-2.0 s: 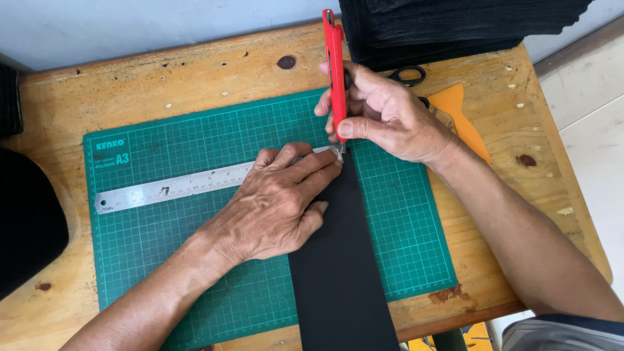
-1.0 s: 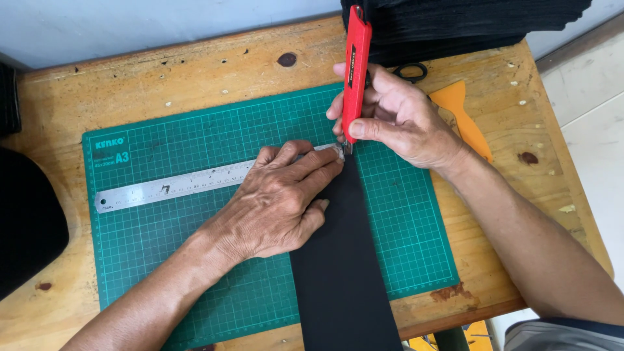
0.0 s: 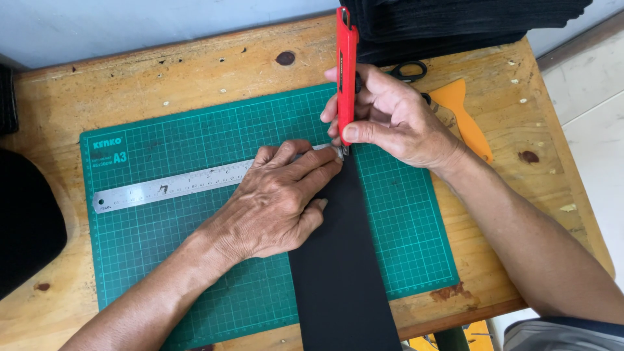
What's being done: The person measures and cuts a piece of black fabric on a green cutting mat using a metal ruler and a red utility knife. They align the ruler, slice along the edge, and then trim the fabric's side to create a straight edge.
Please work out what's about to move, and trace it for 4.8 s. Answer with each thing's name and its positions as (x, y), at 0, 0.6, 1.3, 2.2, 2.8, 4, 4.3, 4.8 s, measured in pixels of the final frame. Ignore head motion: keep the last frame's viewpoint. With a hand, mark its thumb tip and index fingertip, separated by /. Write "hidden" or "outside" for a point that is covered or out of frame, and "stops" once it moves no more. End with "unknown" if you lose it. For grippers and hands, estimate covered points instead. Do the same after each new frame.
red utility knife: (346, 78) (349, 78) (347, 80) (341, 69) (350, 77) (340, 76) (342, 57) (304, 106)
right hand: (343, 133)/(328, 75) (345, 130)/(329, 75) (343, 132)/(328, 78) (338, 122)/(322, 67) (345, 128)/(331, 72) (338, 127)/(323, 75) (334, 105)/(323, 51) (328, 112)/(315, 81)

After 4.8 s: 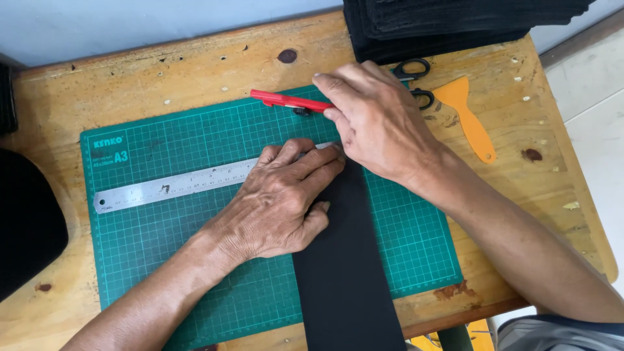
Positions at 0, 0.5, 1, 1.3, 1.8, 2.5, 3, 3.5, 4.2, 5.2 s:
red utility knife: (307, 103) (307, 105) (307, 105) (310, 104) (338, 90) stops
metal ruler: (218, 176) (218, 176) (220, 177) (219, 179) (210, 178) (178, 162) (166, 156) (279, 228) (292, 215) (299, 211)
black fabric piece: (340, 255) (341, 254) (341, 251) (343, 255) (337, 249) (328, 228) (281, 200) (287, 202) (277, 204) (276, 204)
left hand: (323, 205)/(343, 159) (322, 205)/(342, 157) (322, 205)/(343, 159) (326, 203)/(343, 159) (304, 180)/(301, 156) (241, 122)/(237, 122) (110, 64)/(67, 36) (264, 171)/(254, 140) (277, 180)/(260, 122) (286, 176)/(278, 124)
right hand: (332, 108)/(319, 77) (355, 157)/(351, 145) (360, 152)/(360, 149) (338, 114)/(340, 112) (370, 96)/(359, 86) (353, 203)/(351, 200) (300, 169)/(299, 176) (303, 178)/(293, 170) (310, 188)/(298, 172) (313, 199)/(298, 180)

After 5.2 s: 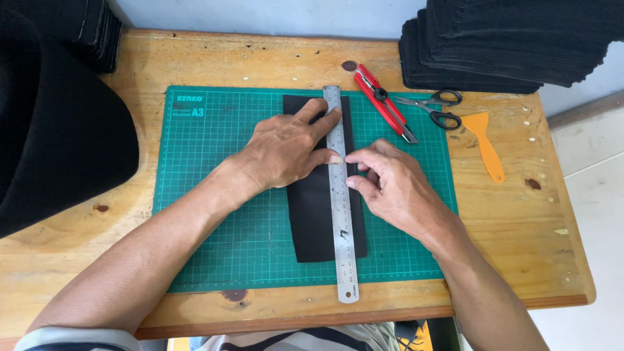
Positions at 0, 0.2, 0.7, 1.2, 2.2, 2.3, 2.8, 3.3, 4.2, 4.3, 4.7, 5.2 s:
left hand: (337, 156)/(337, 114) (336, 157)/(336, 118) (343, 216)/(328, 147) (345, 241)/(328, 142) (351, 238)/(336, 138) (351, 238)/(337, 137) (347, 233)/(337, 138) (345, 217)/(332, 147) stops
right hand: (355, 179)/(345, 161) (354, 179)/(345, 163) (369, 264)/(365, 240) (355, 249)/(365, 253) (356, 245)/(372, 247) (352, 244)/(369, 246) (354, 242)/(371, 244) (356, 246)/(375, 246) (348, 101)/(337, 91) (351, 102)/(340, 94) (352, 106)/(339, 98) (351, 103)/(337, 98)

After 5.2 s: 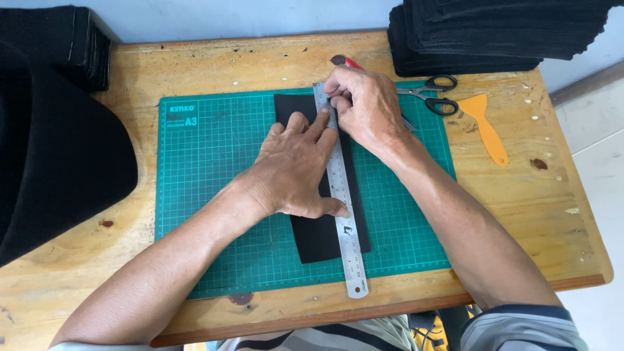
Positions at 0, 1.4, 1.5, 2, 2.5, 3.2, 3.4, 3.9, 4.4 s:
left hand: (345, 216)/(328, 148) (347, 220)/(326, 148) (347, 227)/(326, 148) (354, 237)/(327, 147) (355, 237)/(334, 135) (351, 225)/(329, 148) stops
right hand: (343, 97)/(328, 94) (368, 256)/(380, 260) (374, 273)/(368, 256) (361, 241)/(374, 247) (361, 240)/(367, 238) (354, 242)/(361, 240) (354, 202)/(362, 206) (347, 94)/(330, 88) (340, 94)/(329, 86)

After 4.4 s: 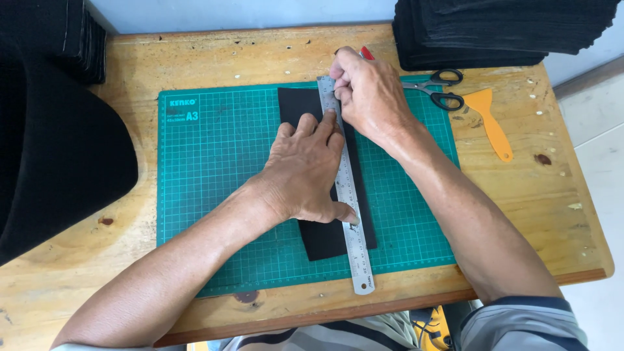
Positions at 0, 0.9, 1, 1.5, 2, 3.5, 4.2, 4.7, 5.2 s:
left hand: (357, 223)/(335, 143) (356, 222)/(336, 138) (356, 222)/(335, 140) (356, 223)/(332, 151) (355, 219)/(341, 130) (352, 222)/(338, 136) (354, 223)/(332, 152) (355, 223)/(340, 135) (362, 237)/(341, 131)
right hand: (345, 88)/(335, 79) (339, 84)/(340, 77) (347, 88)/(337, 79) (333, 93)/(327, 87) (351, 79)/(344, 69) (345, 88)/(338, 78) (343, 115)/(347, 123) (378, 250)/(379, 236) (378, 232)/(383, 239)

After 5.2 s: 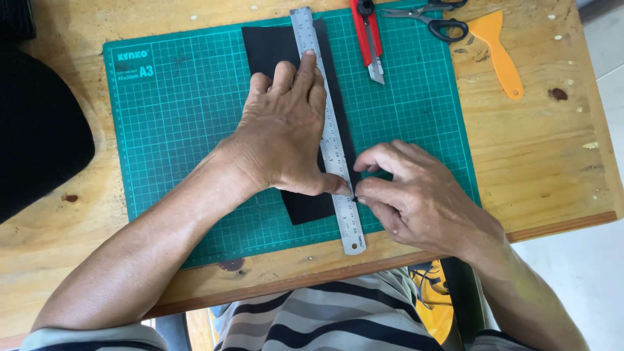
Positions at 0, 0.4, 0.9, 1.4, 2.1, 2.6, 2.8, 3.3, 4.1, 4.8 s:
red utility knife: (369, 32) (369, 32) (369, 32) (369, 32) (358, 24) outside (403, 18) (349, 72) (334, 71) (327, 80)
left hand: (349, 196)/(320, 77) (348, 196)/(319, 80) (341, 181)/(319, 78) (341, 183)/(312, 104) (341, 182)/(317, 82) (342, 180)/(316, 90) (342, 180)/(316, 89) (340, 179)/(315, 84) (337, 180)/(313, 87) (335, 177)/(310, 94)
right hand: (362, 190)/(369, 197) (360, 191)/(372, 200) (343, 145)/(350, 150) (323, 32)/(303, 12) (351, 12)/(360, 21) outside (402, 11)/(387, 17) (337, 85)/(342, 26) (327, 93)/(327, 31) (330, 105)/(325, 43)

